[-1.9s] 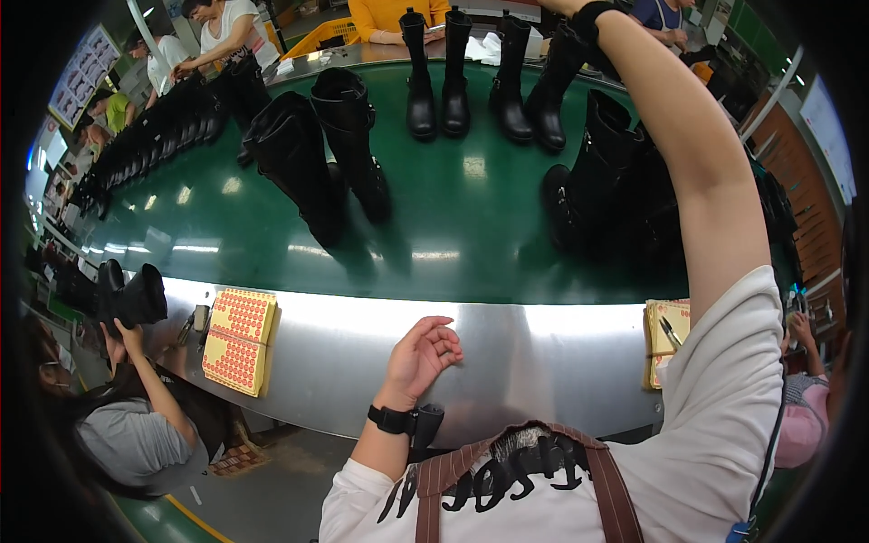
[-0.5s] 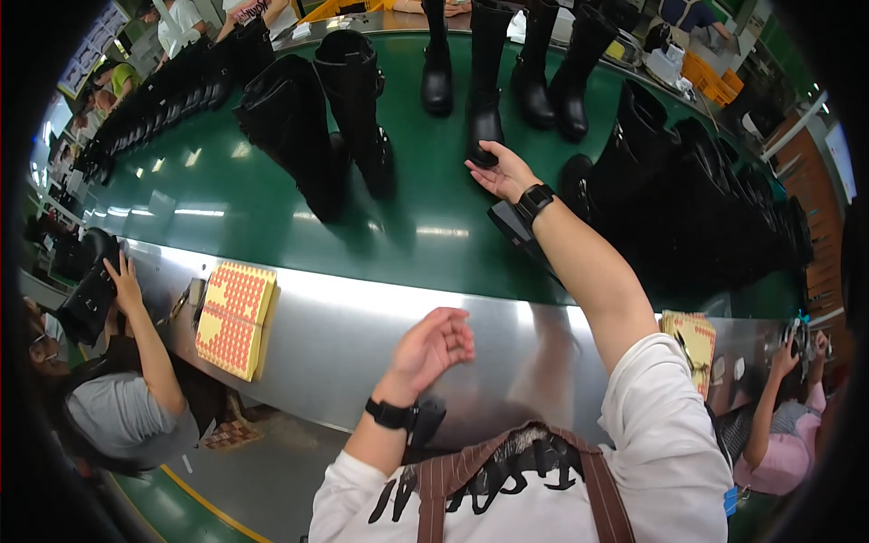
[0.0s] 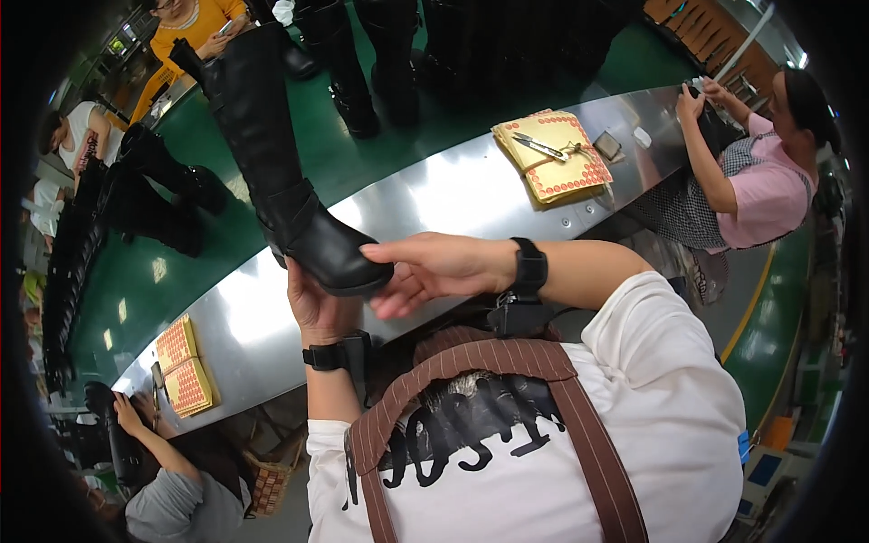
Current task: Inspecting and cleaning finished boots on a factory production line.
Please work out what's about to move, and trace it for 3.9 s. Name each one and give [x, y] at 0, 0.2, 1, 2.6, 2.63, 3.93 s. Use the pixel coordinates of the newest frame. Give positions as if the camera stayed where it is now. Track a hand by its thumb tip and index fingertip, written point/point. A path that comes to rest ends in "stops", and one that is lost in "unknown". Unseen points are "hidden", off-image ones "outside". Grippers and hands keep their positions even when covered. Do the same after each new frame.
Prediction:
tall black boot: [278, 170] [301, 186] [340, 202] [325, 208] [322, 206] [200, 265]
metal thread snips: [540, 147] [527, 142] [417, 187] [401, 158] [400, 156] hidden
left hand: [277, 256]/[301, 224] [288, 260]/[320, 226] [358, 266]/[303, 244] [372, 238]/[306, 225] [370, 238]/[305, 226] [234, 313]/[233, 274]
right hand: [379, 247]/[374, 271] [515, 158]/[520, 145] [436, 195]/[435, 187] [406, 181]/[416, 176] [406, 180]/[416, 176] outside

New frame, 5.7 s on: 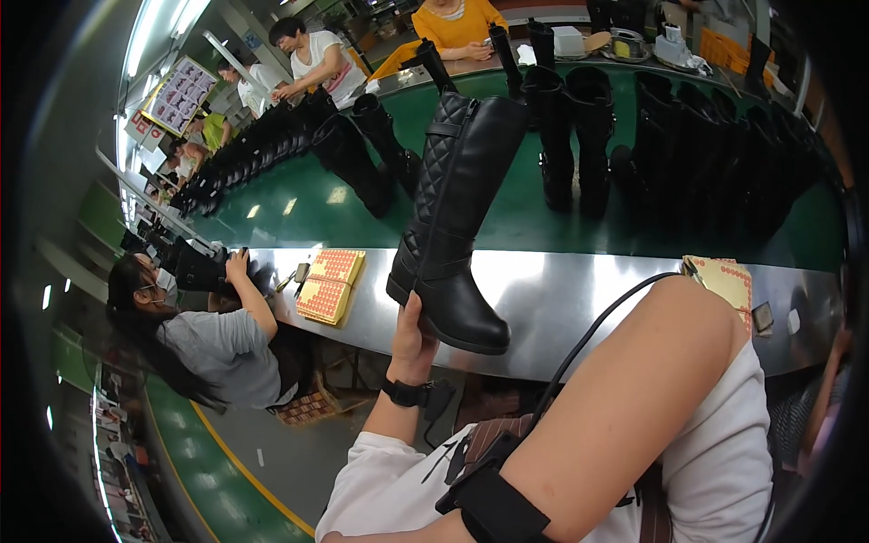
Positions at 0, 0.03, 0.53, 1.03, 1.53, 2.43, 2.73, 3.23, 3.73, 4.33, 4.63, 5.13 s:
tall black boot: [452, 217] [453, 216] [456, 206] [444, 206] [442, 202] [454, 116] [469, 99] [479, 86] [456, 102] stops
tall black boot: [550, 136] [550, 136] [550, 136] [550, 136] [550, 136] [550, 136] [550, 136] [550, 136] [550, 136] [552, 166] [552, 187] [552, 238]
tall black boot: [592, 138] [592, 138] [592, 138] [592, 138] [592, 138] [592, 138] [592, 138] [592, 138] [592, 138] [593, 160] [594, 177] [594, 222]
left hand: [411, 294]/[426, 272] [412, 294]/[426, 272] [404, 281]/[426, 261] [408, 270]/[439, 246] [414, 267]/[445, 244] [401, 254]/[411, 251] [405, 262]/[413, 257] [403, 264]/[412, 261] [402, 256]/[412, 252] [588, 132]/[564, 78] [579, 132]/[550, 109] [592, 163]/[566, 100]
right hand: outside outside outside [498, 515]/[458, 508] [406, 520]/[395, 507] [473, 159]/[475, 170] [476, 131]/[481, 141] [478, 144]/[488, 128] [434, 198]/[423, 191] [735, 282]/[734, 276] [727, 285]/[725, 281] [619, 322]/[670, 214]

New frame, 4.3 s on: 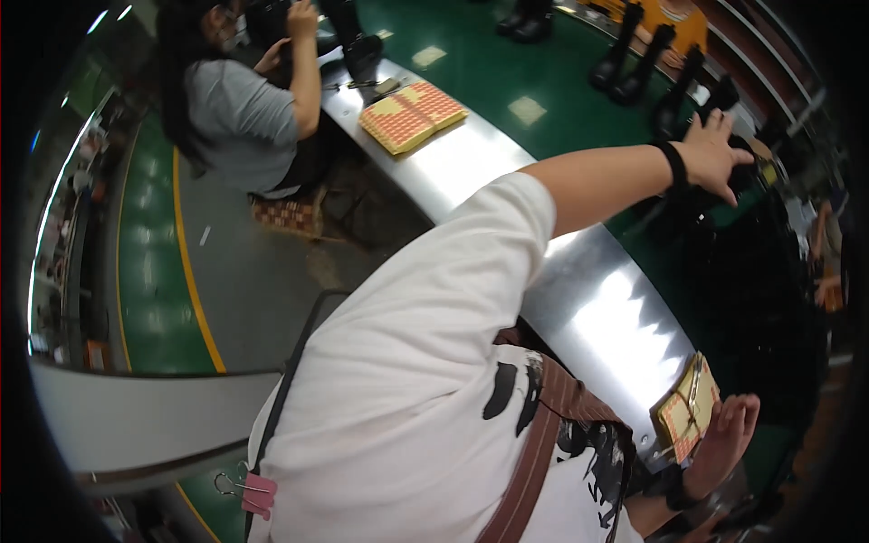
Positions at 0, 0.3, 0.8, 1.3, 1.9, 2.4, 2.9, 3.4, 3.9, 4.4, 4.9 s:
tall black boot: [692, 193] [688, 211] [677, 253] [646, 275] [666, 279] [620, 317] [604, 231] [643, 239] [636, 244] [609, 216] [631, 228]
tall black boot: [726, 223] [728, 238] [729, 278] [716, 345] [731, 370] stops
left hand: [733, 207]/[749, 158] [720, 196]/[713, 159] [745, 237]/[775, 191] [619, 349]/[637, 181] [587, 407]/[697, 286] [533, 386]/[573, 388] [629, 231]/[624, 216] [633, 281]/[657, 233] [627, 289]/[627, 219] [580, 297]/[589, 246] [570, 299]/[573, 270]
right hand: [738, 406]/[740, 401] [721, 402]/[722, 398] [663, 357]/[744, 320] [694, 352]/[703, 344] [689, 459]/[720, 458] [663, 296]/[655, 278] [657, 255]/[661, 249] [648, 284]/[648, 277] [651, 284]/[638, 296] [590, 303]/[593, 302] [679, 299]/[658, 324]

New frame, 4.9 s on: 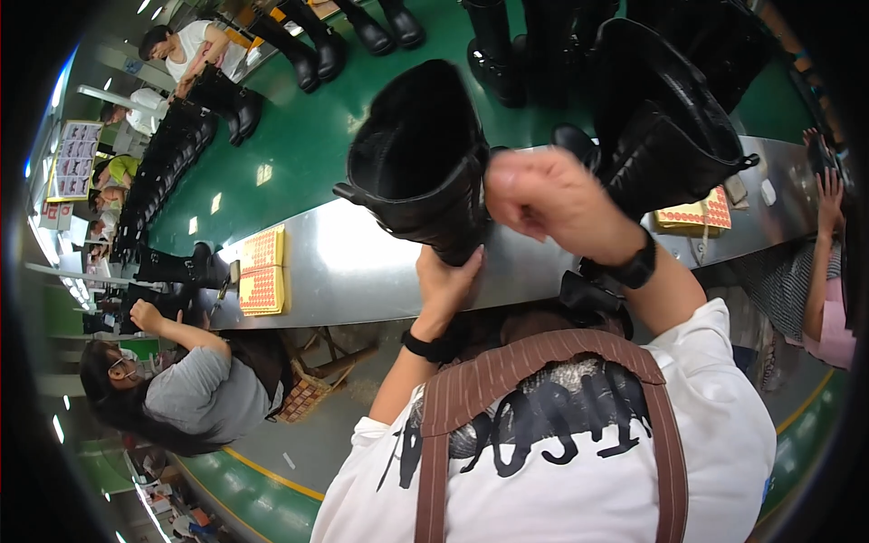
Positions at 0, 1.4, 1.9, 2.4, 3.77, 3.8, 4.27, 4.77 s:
tall black boot: [428, 163] [367, 193] [367, 193] [367, 193] [367, 193] [367, 193] [365, 213] [380, 253]
tall black boot: [659, 136] [603, 169] [649, 173] [629, 136] [628, 138] [628, 139] [604, 160] [624, 202]
left hand: [480, 249]/[456, 228] [564, 169]/[539, 145] [585, 99]/[580, 90] [570, 122]/[556, 117] [458, 281]/[442, 288] [440, 287]/[421, 292] [451, 234]/[450, 209] [475, 227]/[470, 201]
right hand: [502, 180]/[519, 221] [688, 117]/[708, 94] [696, 292]/[705, 275] [679, 170]/[773, 112] [588, 243]/[588, 194] [588, 244]/[587, 192] [547, 210]/[538, 189] [532, 229]/[522, 187]

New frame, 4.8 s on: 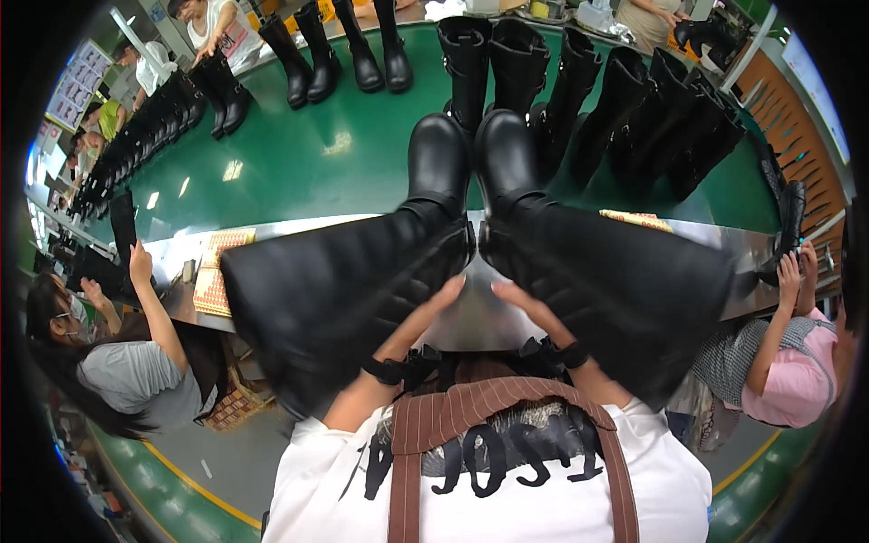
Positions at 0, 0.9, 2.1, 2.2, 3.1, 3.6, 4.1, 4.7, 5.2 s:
tall black boot: [367, 278] [434, 146] [465, 181] [455, 182] [486, 1] [472, 11] stops
tall black boot: [591, 271] [519, 140] [536, 247] [525, 240] outside [504, 9] stops
left hand: [451, 273]/[449, 249] [393, 243]/[434, 229] [403, 242]/[450, 235] [397, 240]/[445, 232] [347, 216]/[365, 209] [356, 216]/[372, 215] [358, 210]/[375, 209] [335, 92]/[340, 95] [361, 92]/[345, 91]
right hand: [502, 285]/[500, 245] [557, 237]/[515, 232] [556, 202]/outside [545, 200]/outside outside outside unknown

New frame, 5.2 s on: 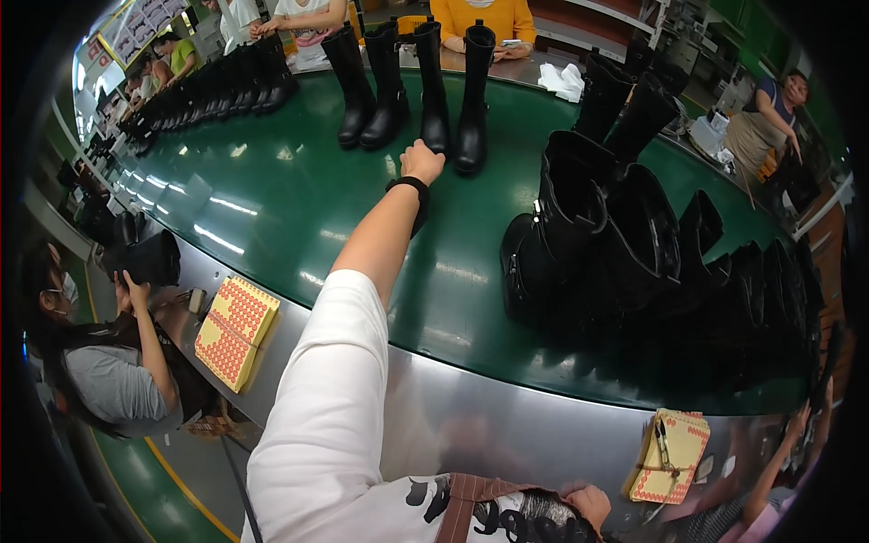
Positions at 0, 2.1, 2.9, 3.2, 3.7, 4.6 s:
metal thread snips: [661, 443] [660, 429] [557, 493] [532, 511] [611, 520] [603, 436]
tall black boot: [432, 92] [411, 380] [411, 449] [447, 486] [456, 505] [419, 410]
left hand: [440, 157]/[421, 148] [417, 474]/[377, 425] [305, 440]/[372, 395] [342, 487]/[424, 457] [357, 521]/[443, 487] [449, 498]/[413, 418]
right hand: [561, 504]/[573, 507] [662, 443]/[672, 432] [580, 495]/[574, 480] [530, 509]/[556, 494] [604, 513]/[608, 496] [604, 445]/[611, 438]

